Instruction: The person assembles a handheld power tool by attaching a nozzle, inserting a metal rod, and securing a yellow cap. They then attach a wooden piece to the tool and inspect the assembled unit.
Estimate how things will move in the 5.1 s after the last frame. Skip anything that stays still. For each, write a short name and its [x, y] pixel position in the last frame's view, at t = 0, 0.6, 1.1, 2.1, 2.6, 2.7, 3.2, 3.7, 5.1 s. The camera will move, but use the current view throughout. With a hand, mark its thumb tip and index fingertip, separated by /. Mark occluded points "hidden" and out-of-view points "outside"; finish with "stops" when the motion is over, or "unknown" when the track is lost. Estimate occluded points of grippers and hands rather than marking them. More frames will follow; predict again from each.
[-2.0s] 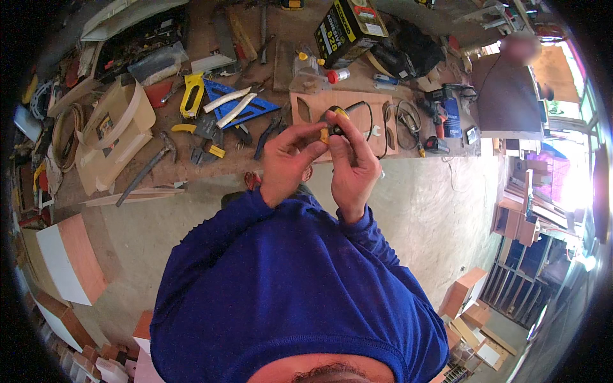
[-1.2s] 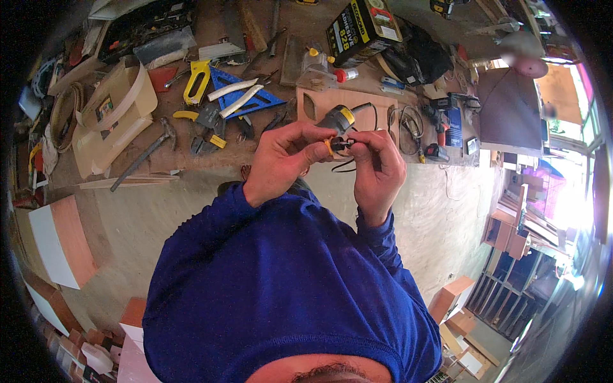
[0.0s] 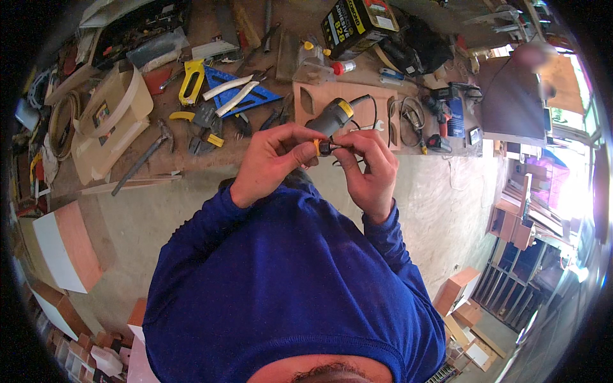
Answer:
gray and yellow corded trim router: [329, 120] [329, 120] [329, 120] [319, 137] [336, 120] [345, 113] [361, 97] [376, 84] [380, 96]
yellow router bit with collet nut: [320, 147] [321, 154] [315, 165] [291, 147] [302, 124] [304, 119] [321, 85] [341, 70] [343, 76]
left hand: [314, 148]/[322, 138] [317, 150]/[320, 150] [310, 164]/[311, 166] [289, 147]/[288, 151] [310, 115]/[298, 115] [317, 107]/[306, 107] [333, 92]/[315, 74] [352, 79]/[331, 50] [350, 84]/[334, 59]
right hand: [335, 151]/[339, 140] [333, 159]/[336, 149] [326, 168]/[326, 160] [312, 147]/[287, 115] [316, 136]/[310, 91] [318, 132]/[317, 86] [324, 116]/[332, 70] [343, 102]/[346, 60] [363, 103]/[362, 90]

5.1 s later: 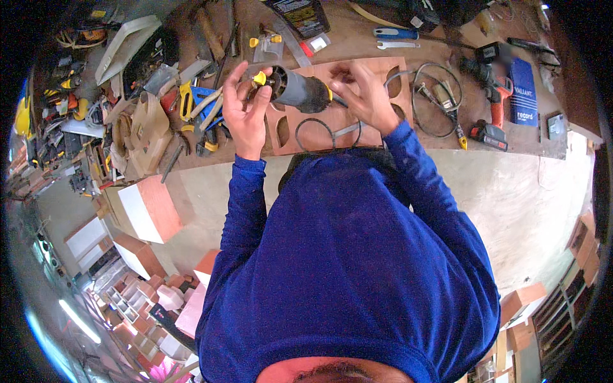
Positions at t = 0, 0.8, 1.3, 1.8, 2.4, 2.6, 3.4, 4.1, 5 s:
gray and yellow corded trim router: [299, 91] [300, 90] [308, 85] [327, 94] [331, 95] [328, 94] [315, 91] [315, 96] [306, 89]
yellow router bit with collet nut: [260, 79] [260, 75] [277, 67] [312, 81] [327, 83] [319, 85] [283, 85] [314, 99] [273, 83]
large silver open-end wrench: [348, 129] [368, 121] [360, 68] [329, 87] [338, 83] [331, 83] [366, 74] [371, 102] [371, 102]
left hand: [268, 85]/[244, 64] [289, 97]/[242, 62] [298, 96]/[252, 52] [315, 108]/[279, 56] [331, 94]/[293, 56] [325, 95]/[286, 60] [294, 94]/[255, 63] [322, 106]/[288, 80] [284, 87]/[251, 67]
right hand: [329, 90]/[330, 71] [383, 123]/[383, 113] [361, 73]/[347, 68] [331, 89]/[337, 79] [336, 90]/[316, 65] [333, 90]/[318, 66] [373, 85]/[370, 75] [387, 84]/[392, 76] [407, 51]/[407, 41]

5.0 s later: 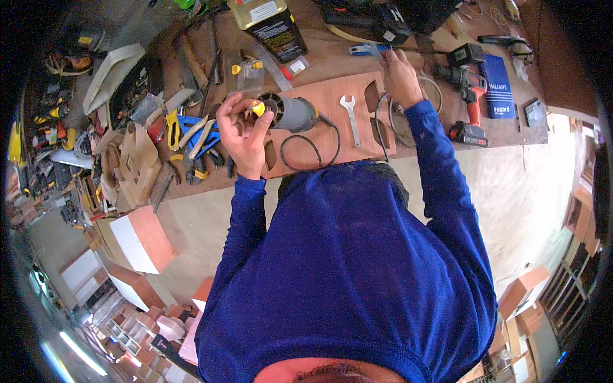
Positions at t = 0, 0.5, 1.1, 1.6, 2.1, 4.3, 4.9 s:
gray and yellow corded trim router: [289, 113] [302, 113] [306, 110] [311, 114] [313, 104] [338, 90] [325, 89]
yellow router bit with collet nut: [258, 109] [266, 130] [273, 123] [298, 122] [325, 92] [394, 61] [387, 69]
small silver open-end wrench: [377, 55] [304, 128] [298, 135] [316, 123] hidden hidden hidden
left hand: [269, 112]/[236, 95] [281, 133]/[244, 107] [290, 127]/[252, 111] [301, 131]/[280, 102] [333, 99]/[310, 64] [396, 80]/[383, 66] [386, 84]/[373, 68]
right hand: [382, 65]/[381, 56] [319, 133]/[313, 125] [307, 144]/[312, 130] [320, 127]/[312, 93] [336, 103]/[329, 80] [403, 79]/[399, 79] [390, 85]/[385, 78]

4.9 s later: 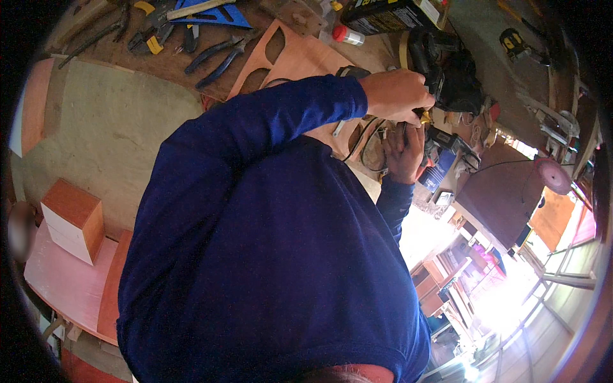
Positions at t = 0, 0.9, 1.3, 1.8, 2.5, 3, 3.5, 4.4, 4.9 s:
gray and yellow corded trim router: [356, 76] [372, 88] [380, 100] [361, 75] [356, 74] hidden hidden [356, 73] [357, 74]
left hand: [413, 123]/[415, 106] [409, 120]/[418, 104] [411, 118]/[433, 95] [424, 124]/[426, 102] [406, 120]/[411, 101] [407, 116]/[426, 96] [408, 113]/[431, 92] [410, 123]/[416, 102] [407, 121]/[412, 106]
right hand: [409, 123]/[409, 115] [399, 126]/[400, 117] [407, 124]/[406, 116] [406, 123]/[410, 109] [393, 130]/[399, 116] [394, 134]/[402, 118] [403, 127]/[405, 117] [395, 132]/[401, 118] [397, 130]/[403, 116]

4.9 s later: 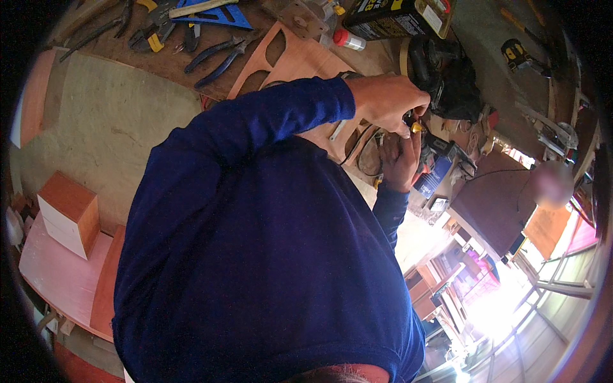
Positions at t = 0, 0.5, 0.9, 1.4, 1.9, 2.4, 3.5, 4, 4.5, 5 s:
gray and yellow corded trim router: [356, 79] [356, 78] [355, 78] [355, 78] [396, 101] [371, 96] [371, 97] [368, 96] [376, 115] [355, 96]
yellow router bit with collet nut: [417, 127] [416, 127] [416, 128] [415, 128] [414, 122] [412, 118] [414, 125] [407, 129] [388, 130] [361, 121]
large silver open-end wrench: [338, 130] [338, 130] [338, 130] [338, 130] [338, 130] hidden [389, 134] [383, 132] [382, 121] [367, 115]
left hand: [404, 129]/[410, 113] [402, 131]/[411, 116] [402, 130]/[412, 116] [404, 131]/[411, 114] [405, 117]/[410, 99] [345, 126]/[343, 122] [365, 149]/[366, 131] [366, 128]/[369, 122] [366, 107]/[369, 101] [344, 102]/[349, 94]
right hand: [394, 136]/[400, 122] [394, 140]/[401, 123] [389, 142]/[399, 124] [394, 134]/[402, 120] [391, 133]/[402, 116] [403, 123]/[404, 109] [401, 132]/[403, 115] [395, 134]/[403, 114] [382, 134]/[393, 111] [362, 129]/[375, 106]

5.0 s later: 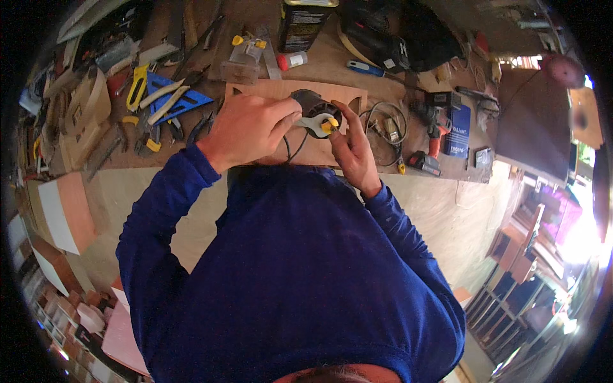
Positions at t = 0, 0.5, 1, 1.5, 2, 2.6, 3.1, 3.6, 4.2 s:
gray and yellow corded trim router: [310, 107] [299, 116] [298, 117] [295, 121] [294, 121] [297, 117] [294, 114] [301, 83] [283, 100]
yellow router bit with collet nut: [329, 125] [298, 141] [292, 152] [288, 161] [288, 165] [294, 140] [298, 117] [309, 69] [260, 49]
large silver open-end wrench: [308, 123] [277, 137] [272, 147] [270, 154] [271, 157] [269, 137] [246, 101] [279, 56] [227, 63]
left hand: [292, 122]/[295, 112] [254, 130]/[291, 115] [255, 135]/[271, 129] [250, 136]/[263, 134] [250, 134]/[263, 133] [248, 128]/[258, 123] [217, 100]/[220, 96] [313, 101]/[288, 63] [288, 86]/[264, 61]
right hand: [332, 132]/[336, 104] [309, 148]/[308, 110] [301, 158]/[294, 121] [296, 166]/[286, 130] [294, 169]/[283, 130] [298, 151]/[289, 114] [304, 129]/[294, 92] [334, 98]/[326, 69] [343, 94]/[361, 74]

